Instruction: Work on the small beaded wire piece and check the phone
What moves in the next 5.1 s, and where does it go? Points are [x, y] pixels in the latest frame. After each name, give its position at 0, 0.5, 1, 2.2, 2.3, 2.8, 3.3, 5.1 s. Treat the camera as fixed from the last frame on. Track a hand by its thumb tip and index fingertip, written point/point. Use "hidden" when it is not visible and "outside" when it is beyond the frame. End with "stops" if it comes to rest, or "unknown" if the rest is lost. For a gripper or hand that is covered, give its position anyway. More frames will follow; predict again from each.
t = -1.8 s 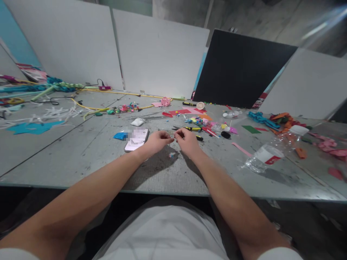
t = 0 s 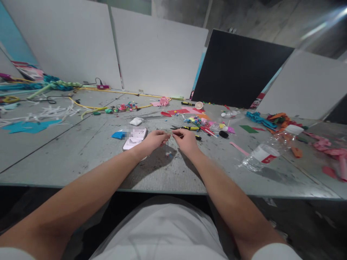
left hand: [172, 135]/[168, 140] [172, 134]/[169, 140] [173, 137]/[167, 141] [173, 135]/[167, 140] [172, 134]/[167, 138] [172, 133]/[167, 140] [170, 134]/[167, 139] [164, 149]/[166, 150]

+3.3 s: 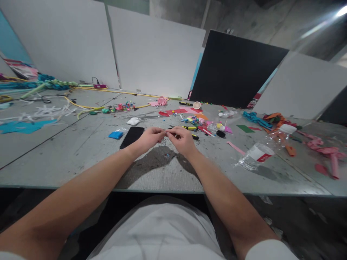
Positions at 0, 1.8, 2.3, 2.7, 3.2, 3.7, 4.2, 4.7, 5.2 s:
small beaded wire piece: [165, 136] [170, 141] [170, 141] [169, 143] stops
left hand: [167, 134]/[164, 139] [161, 148]/[163, 149] [146, 133]/[143, 132] [145, 137]/[137, 127] [147, 137]/[139, 126] [138, 142]/[137, 127] [142, 132]/[135, 125] [138, 139]/[134, 130] [136, 144]/[135, 133]
right hand: [168, 133]/[164, 133] [170, 132]/[172, 136] [167, 133]/[170, 135] [167, 134]/[170, 135] [166, 134]/[169, 136] [165, 135]/[168, 137] [165, 136]/[167, 138] stops

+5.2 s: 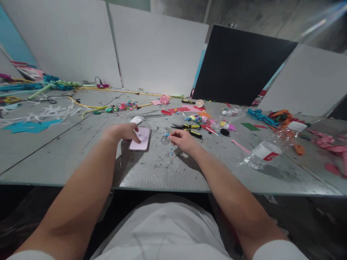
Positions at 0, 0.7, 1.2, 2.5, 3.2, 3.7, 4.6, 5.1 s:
left hand: [140, 143]/[138, 132] [143, 133]/[138, 129] [169, 152]/[169, 150] [138, 142]/[128, 139] [140, 140]/[129, 139] [140, 138]/[130, 139] [138, 141]/[140, 135] [137, 150]/[136, 141]
right hand: [167, 137]/[170, 139] [167, 137]/[170, 140] [171, 135]/[171, 138] [172, 131]/[174, 135] [171, 133]/[173, 137] [170, 134]/[173, 138] stops

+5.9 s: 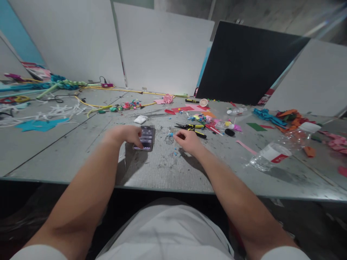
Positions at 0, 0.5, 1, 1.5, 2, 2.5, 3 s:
small beaded wire piece: [175, 144] [175, 150] [174, 148] [175, 143] [175, 138] [176, 137] [179, 136]
left hand: [143, 148]/[140, 140] [149, 142]/[140, 136] [150, 134]/[140, 131] [149, 133]/[141, 131] [148, 135]/[140, 133] [146, 124]/[140, 128] [145, 125]/[140, 128]
right hand: [173, 136]/[176, 141] [171, 144]/[172, 141] [173, 154]/[172, 146] [174, 148]/[173, 140] [172, 140]/[176, 133] [177, 133]/[180, 131] [178, 132]/[182, 129]

